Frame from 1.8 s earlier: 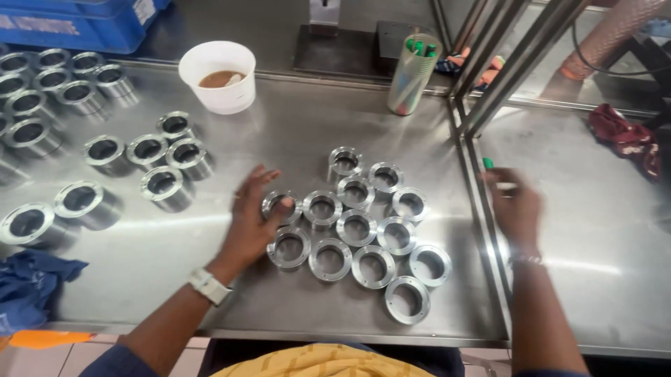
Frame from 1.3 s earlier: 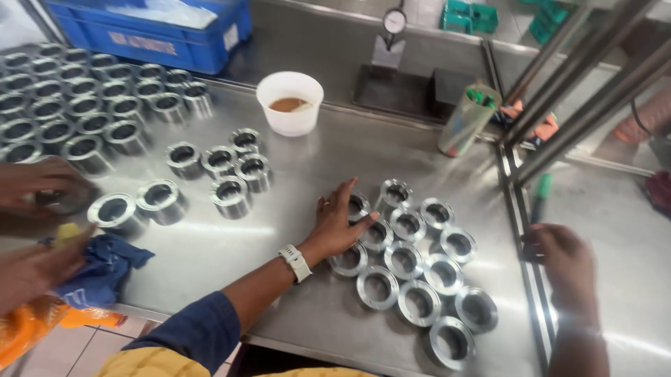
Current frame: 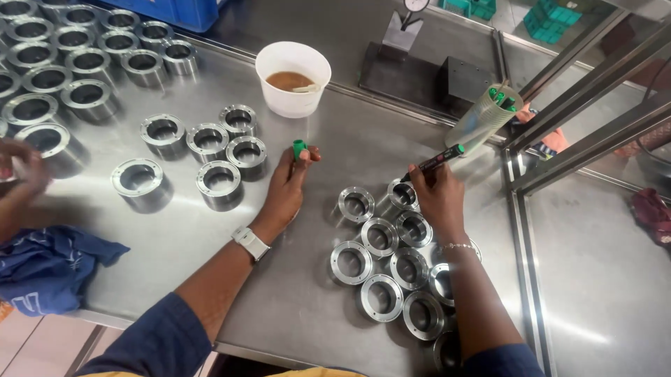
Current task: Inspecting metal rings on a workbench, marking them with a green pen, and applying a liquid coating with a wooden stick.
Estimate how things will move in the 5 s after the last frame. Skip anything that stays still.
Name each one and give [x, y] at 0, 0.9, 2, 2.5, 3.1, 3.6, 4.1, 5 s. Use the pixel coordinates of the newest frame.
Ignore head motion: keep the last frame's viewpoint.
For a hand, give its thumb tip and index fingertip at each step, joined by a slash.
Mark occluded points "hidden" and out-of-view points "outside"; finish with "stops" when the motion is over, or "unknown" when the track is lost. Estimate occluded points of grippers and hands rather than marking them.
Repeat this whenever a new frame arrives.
black marker pen with green end: [434, 162] [398, 175] [445, 205] [478, 208] [396, 235] [441, 274] [444, 279] [486, 242]
green marker cap: [300, 150] [307, 153] hidden [304, 157] [318, 156] stops
left hand: [304, 154]/[318, 154] [311, 161]/[322, 160] [315, 159]/[309, 181] [316, 153]/[324, 159] [327, 160]/[328, 156] [328, 159]/[329, 157] [329, 162]/[329, 162] [329, 163]/[329, 171]
right hand: [410, 167]/[422, 178] [373, 186]/[386, 188] [409, 214]/[420, 217] [438, 207]/[448, 205] [361, 244]/[368, 237] [404, 280]/[412, 271] [412, 282]/[424, 276] [450, 242]/[456, 238]

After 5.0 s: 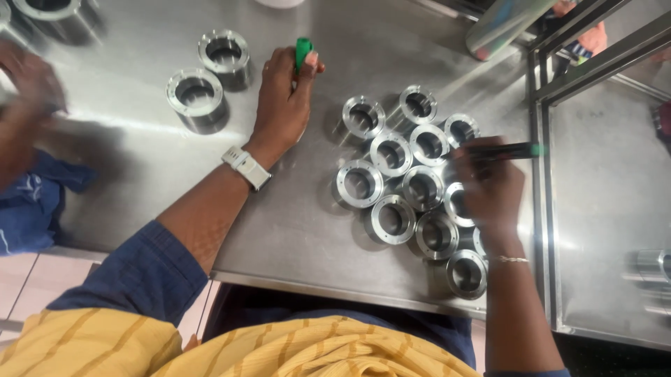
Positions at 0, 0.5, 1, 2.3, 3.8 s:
black marker pen with green end: [497, 152] [506, 100] [485, 107] [533, 148] [476, 221]
green marker cap: [303, 51] [291, 55] stops
left hand: [315, 59]/[316, 72] [304, 58]/[306, 72] stops
right hand: [456, 153]/[463, 149] [476, 102]/[484, 102] [456, 109]/[465, 108] [500, 146]/[506, 145] [442, 215]/[453, 212]

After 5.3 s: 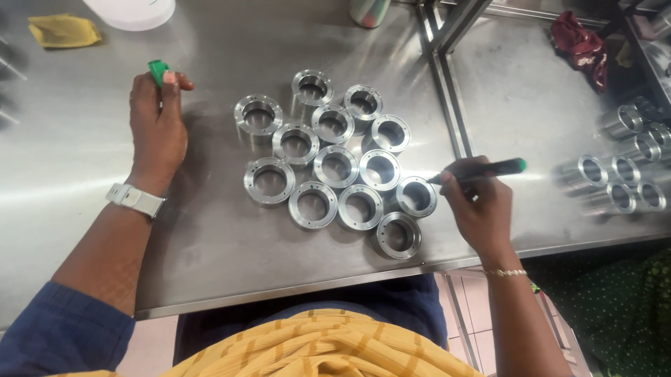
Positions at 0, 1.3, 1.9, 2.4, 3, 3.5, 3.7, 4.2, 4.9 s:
black marker pen with green end: [480, 172] [430, 236] [480, 178] [486, 170] [447, 176] [477, 189] [476, 196] [473, 198] [429, 126]
green marker cap: [158, 72] [189, 101] [179, 101] [180, 100] [174, 101] [343, 179] [370, 188] [395, 198] [416, 94]
left hand: [169, 74]/[186, 89] [204, 105]/[208, 101] [194, 104]/[202, 104] [193, 105]/[203, 104] [188, 105]/[200, 103] [343, 191]/[333, 173] [372, 211]/[370, 186] [401, 222]/[389, 203] [154, 211]/[139, 177]
right hand: [443, 174]/[449, 173] [406, 229]/[399, 200] [449, 168]/[480, 132] [469, 171]/[466, 162] [416, 177]/[415, 175] [435, 182]/[423, 173] [433, 192]/[421, 181] [428, 197]/[413, 189] [416, 89]/[394, 70]

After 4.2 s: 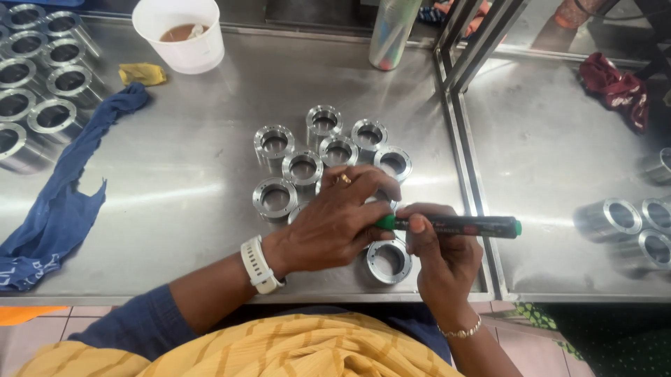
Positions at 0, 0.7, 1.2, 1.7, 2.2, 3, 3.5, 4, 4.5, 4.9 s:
black marker pen with green end: [457, 225] [434, 163] [422, 154] stops
green marker cap: [386, 222] [430, 137] stops
thin pale applicator stick (dropper): [196, 31] [196, 31] [193, 33] [174, 23] [177, 26] [317, 120] [248, 21] [204, 24] [198, 23] [205, 22]
blue cloth rag: [58, 204] [58, 204] [58, 204] [58, 204] [58, 204] [41, 246] [54, 240] [69, 231] [72, 231] [67, 232]
left hand: [392, 245]/[382, 227] [183, 219]/[177, 190] [183, 226]/[177, 209] [182, 228]/[184, 216] [128, 196]/[108, 165] [113, 230]/[101, 225] [134, 227]/[122, 242] [145, 223]/[133, 232] [145, 221]/[133, 229] [139, 219]/[128, 230]
right hand: [417, 223]/[406, 216] [427, 130]/[407, 114] [185, 38]/[198, 21] [177, 23]/[179, 14] [186, 12]/[194, 15] [349, 107]/[348, 114] [273, 8]/[279, 21] [210, 13]/[218, 15] [209, 12]/[218, 16] [216, 4]/[228, 10]

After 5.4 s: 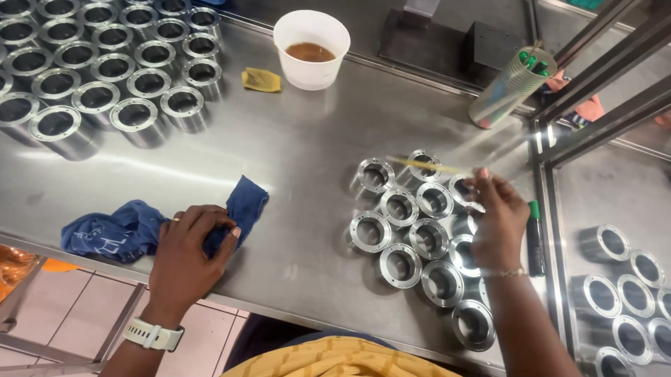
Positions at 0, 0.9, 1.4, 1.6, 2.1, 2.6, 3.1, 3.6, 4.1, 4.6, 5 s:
thin pale applicator stick (dropper): [435, 168] [430, 182] [409, 179] [408, 179] [425, 200] [433, 202] [435, 227] [449, 215] [445, 208] [465, 233] [466, 234]
right hand: [482, 171]/[476, 176] [471, 186]/[472, 187] [446, 179]/[444, 180] [443, 179]/[443, 180] [464, 202]/[462, 202] [473, 207]/[470, 205] [481, 231]/[478, 229] [491, 223]/[488, 224] [484, 215]/[484, 216] [513, 243]/[510, 240] [509, 242]/[509, 239]

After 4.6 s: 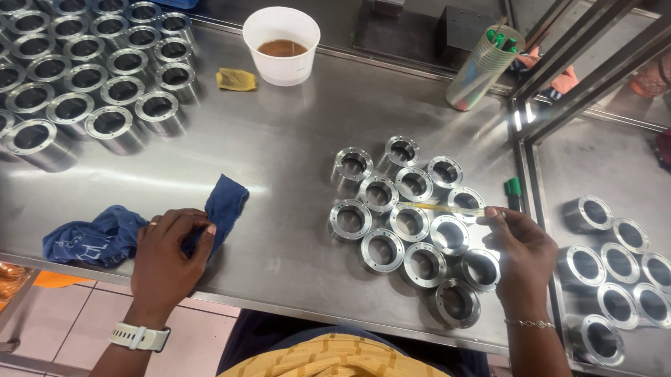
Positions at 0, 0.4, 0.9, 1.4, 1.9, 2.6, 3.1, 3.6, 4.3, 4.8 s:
thin pale applicator stick (dropper): [446, 208] [447, 209] [424, 218] [417, 207] [411, 206] [384, 215] [421, 228] [412, 229] [430, 234] [457, 250]
right hand: [492, 213]/[490, 211] [488, 213]/[489, 210] [467, 219]/[462, 219] [459, 209]/[455, 208] [452, 208]/[452, 206] [425, 211]/[425, 210] [462, 226]/[460, 223] [454, 228]/[454, 225] [472, 235]/[472, 233] [507, 254]/[504, 249]

